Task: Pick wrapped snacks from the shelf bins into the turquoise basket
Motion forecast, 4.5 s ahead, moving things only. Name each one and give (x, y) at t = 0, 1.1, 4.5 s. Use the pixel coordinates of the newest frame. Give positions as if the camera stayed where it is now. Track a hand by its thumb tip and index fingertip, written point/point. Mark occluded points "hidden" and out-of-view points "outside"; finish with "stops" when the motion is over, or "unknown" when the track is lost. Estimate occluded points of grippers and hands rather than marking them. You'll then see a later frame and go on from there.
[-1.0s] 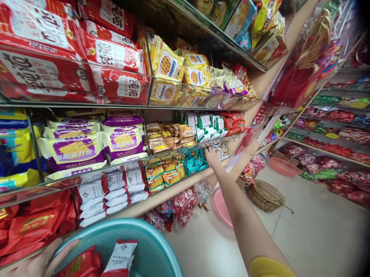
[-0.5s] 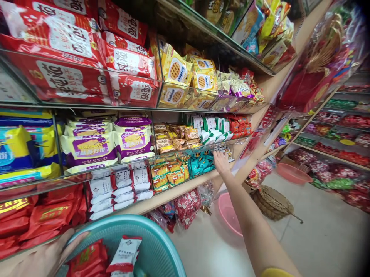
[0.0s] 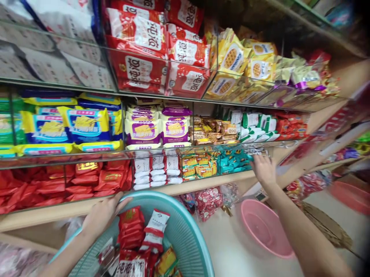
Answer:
turquoise plastic basket: (142, 254) outside (130, 274)
left hand: (109, 206)/(128, 196) (127, 202)/(119, 198) unknown
right hand: (251, 160)/(252, 159) outside outside

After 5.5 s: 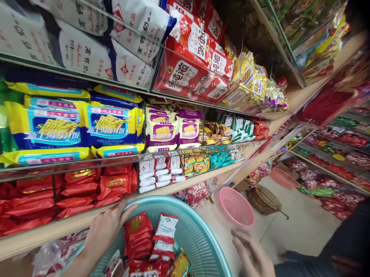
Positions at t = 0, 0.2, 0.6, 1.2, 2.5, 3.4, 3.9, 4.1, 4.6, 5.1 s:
turquoise plastic basket: (159, 254) (156, 256) (154, 259) outside outside outside outside outside outside outside
yellow and green snack packet: hidden hidden hidden hidden hidden (202, 261) (191, 269) (187, 274) (180, 269) (181, 270)
left hand: (118, 216)/(127, 203) (105, 218)/(128, 203) (114, 217)/(126, 202) (131, 212)/(124, 205) (132, 211)/(122, 205) (139, 212)/(125, 206) (137, 211)/(123, 206) stops
right hand: (230, 231)/(227, 224) (212, 184)/(208, 177) (194, 165)/(190, 156) (194, 165)/(190, 158) (197, 170)/(192, 162) (211, 272)/(202, 248) (205, 268)/(193, 255) outside/(189, 264) (192, 276)/(181, 260) outside/(180, 261)

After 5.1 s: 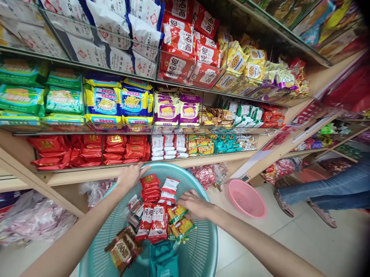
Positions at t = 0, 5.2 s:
right hand: (185, 218)/(178, 207) (28, 158)/(27, 154)

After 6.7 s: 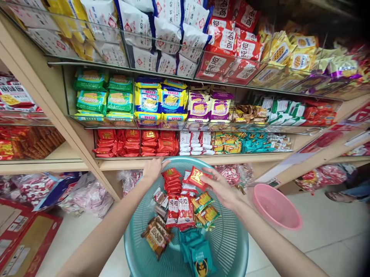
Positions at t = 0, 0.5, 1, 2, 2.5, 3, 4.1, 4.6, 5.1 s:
small red snack packet with gold print: (198, 178) (184, 170) (172, 173) stops
right hand: (200, 176)/(202, 169) (183, 167)/(186, 161) (172, 169)/(175, 163) (169, 169)/(177, 165) (170, 169)/(177, 168) (176, 168)/(180, 169) (171, 181)/(169, 182) (242, 228)/(241, 221) (229, 226)/(237, 209)

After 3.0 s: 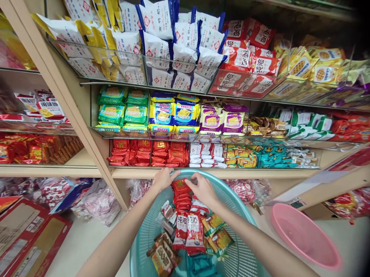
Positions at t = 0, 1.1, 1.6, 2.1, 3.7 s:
turquoise plastic basket: (198, 242) (198, 243) (201, 252) (202, 248) (194, 240)
right hand: (186, 181)/(190, 182) (181, 195)/(179, 195) (264, 262)/(263, 253) (249, 258)/(257, 237) outside/(179, 265)

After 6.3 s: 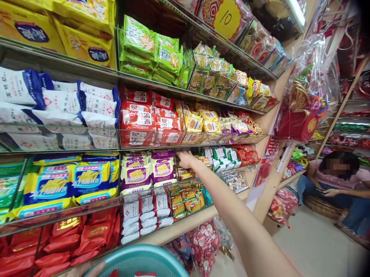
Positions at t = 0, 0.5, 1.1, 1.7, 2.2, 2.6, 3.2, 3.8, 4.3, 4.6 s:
brown and gold snack packet: hidden hidden hidden (189, 163) outside outside outside hidden hidden hidden
right hand: (181, 161)/(175, 155) (177, 163)/(174, 158) (179, 162)/(176, 157) (193, 165)/(187, 157) outside outside outside unknown

